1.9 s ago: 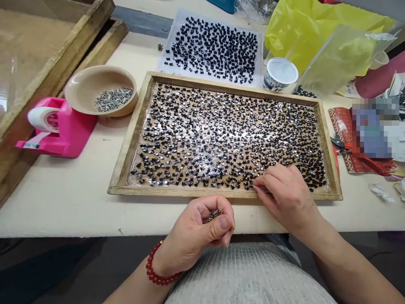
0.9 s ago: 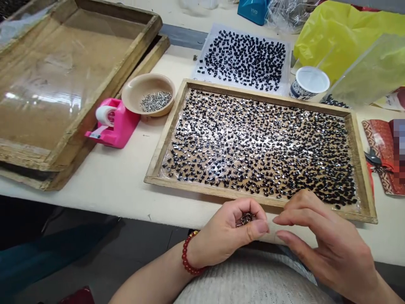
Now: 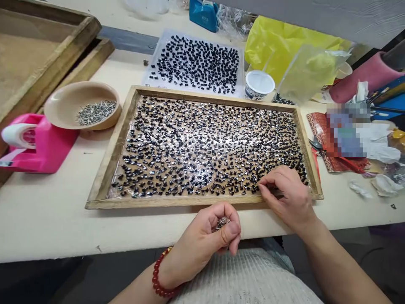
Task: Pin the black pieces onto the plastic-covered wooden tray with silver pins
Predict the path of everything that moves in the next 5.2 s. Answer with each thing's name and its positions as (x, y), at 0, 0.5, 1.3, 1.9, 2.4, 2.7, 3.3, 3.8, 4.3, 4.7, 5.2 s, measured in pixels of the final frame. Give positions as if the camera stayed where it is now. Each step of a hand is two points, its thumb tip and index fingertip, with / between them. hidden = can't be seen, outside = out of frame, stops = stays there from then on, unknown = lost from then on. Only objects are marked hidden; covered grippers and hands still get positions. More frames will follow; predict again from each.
bunch of silver pins: (221, 223) (222, 223) (224, 223) (236, 226) (233, 228) (231, 230) (228, 232) (238, 229) (236, 230) (234, 232) (232, 233)
left hand: (244, 219)/(235, 232) (236, 213)/(229, 242) (250, 226)/(240, 236) (264, 228)/(253, 234) (248, 218)/(246, 236) (248, 222)/(253, 245) (254, 235)/(240, 245) (278, 248)/(252, 244) (264, 226)/(269, 242) (259, 228)/(252, 260) (261, 238)/(253, 252)
right hand: (262, 183)/(262, 187) (261, 184)/(261, 190) (260, 211)/(261, 207) (263, 225)/(263, 230) (260, 187)/(260, 192) (259, 186)/(260, 192) (261, 186)/(261, 192) (263, 238)/(261, 239) (264, 180)/(264, 185) (258, 175)/(258, 180) (257, 175)/(258, 179)

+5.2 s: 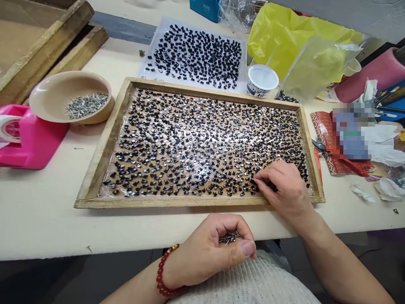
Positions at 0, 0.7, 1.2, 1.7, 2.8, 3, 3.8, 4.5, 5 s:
bunch of silver pins: (229, 238) (235, 247) (235, 250) (234, 239) (222, 227) hidden hidden hidden (218, 229)
left hand: (260, 245)/(250, 259) (272, 270)/(236, 267) (275, 270)/(239, 290) (271, 251)/(245, 272) (250, 223)/(244, 254) (246, 218)/(233, 258) (238, 224)/(221, 260) (243, 225)/(228, 254) (253, 245)/(234, 249)
right hand: (257, 176)/(258, 181) (261, 253)/(253, 254) (263, 258)/(255, 254) (261, 246)/(261, 246) (259, 174)/(258, 179) (259, 175)/(258, 180) (257, 168)/(258, 172) (254, 165)/(255, 171) (255, 170)/(256, 174)

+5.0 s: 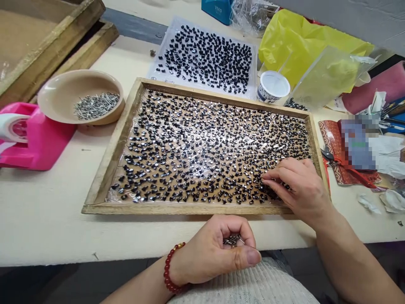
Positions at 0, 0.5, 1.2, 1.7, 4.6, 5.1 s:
bunch of silver pins: (232, 241) (245, 250) (234, 249) (227, 248) hidden hidden
left hand: (272, 261)/(248, 261) (295, 282)/(256, 282) (276, 246)/(255, 273) (261, 251)/(241, 275) unknown
right hand: (266, 178)/(266, 182) (272, 260)/(263, 262) (269, 179)/(266, 183) (245, 160)/(246, 163) (290, 236)/(282, 232) (285, 237)/(282, 234)

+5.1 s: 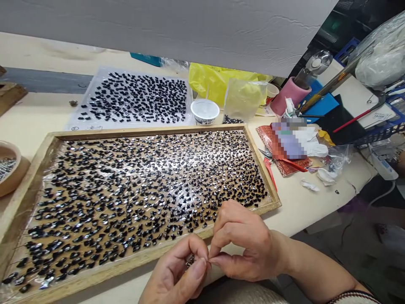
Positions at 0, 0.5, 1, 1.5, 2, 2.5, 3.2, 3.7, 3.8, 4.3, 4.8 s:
bunch of silver pins: hidden hidden hidden hidden hidden hidden hidden (182, 269) (181, 273) (178, 280) (187, 275)
single silver pin: (209, 261) (208, 261) (235, 198) hidden hidden hidden hidden hidden hidden hidden hidden
right hand: (210, 264)/(214, 260) (211, 261)/(212, 261) (238, 197)/(237, 200) (230, 191)/(230, 197) (230, 191)/(230, 197) (229, 198)/(229, 199) (222, 228)/(223, 234) (221, 196)/(222, 200) (221, 195)/(222, 200) (222, 196)/(222, 199) (214, 274)/(208, 278)

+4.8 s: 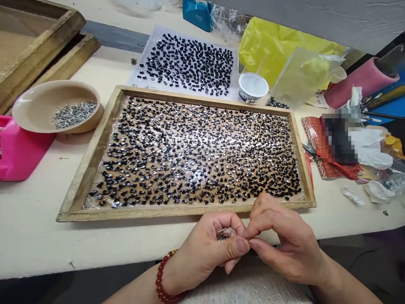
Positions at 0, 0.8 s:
left hand: (257, 244)/(242, 246) (236, 216)/(234, 241)
right hand: (250, 242)/(245, 244) (253, 184)/(252, 189)

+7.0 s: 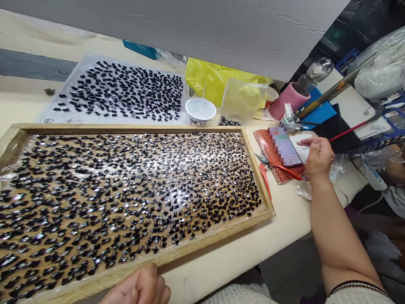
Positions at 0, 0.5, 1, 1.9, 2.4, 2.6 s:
right hand: (316, 139)/(304, 142) (265, 229)/(252, 226) outside outside outside outside

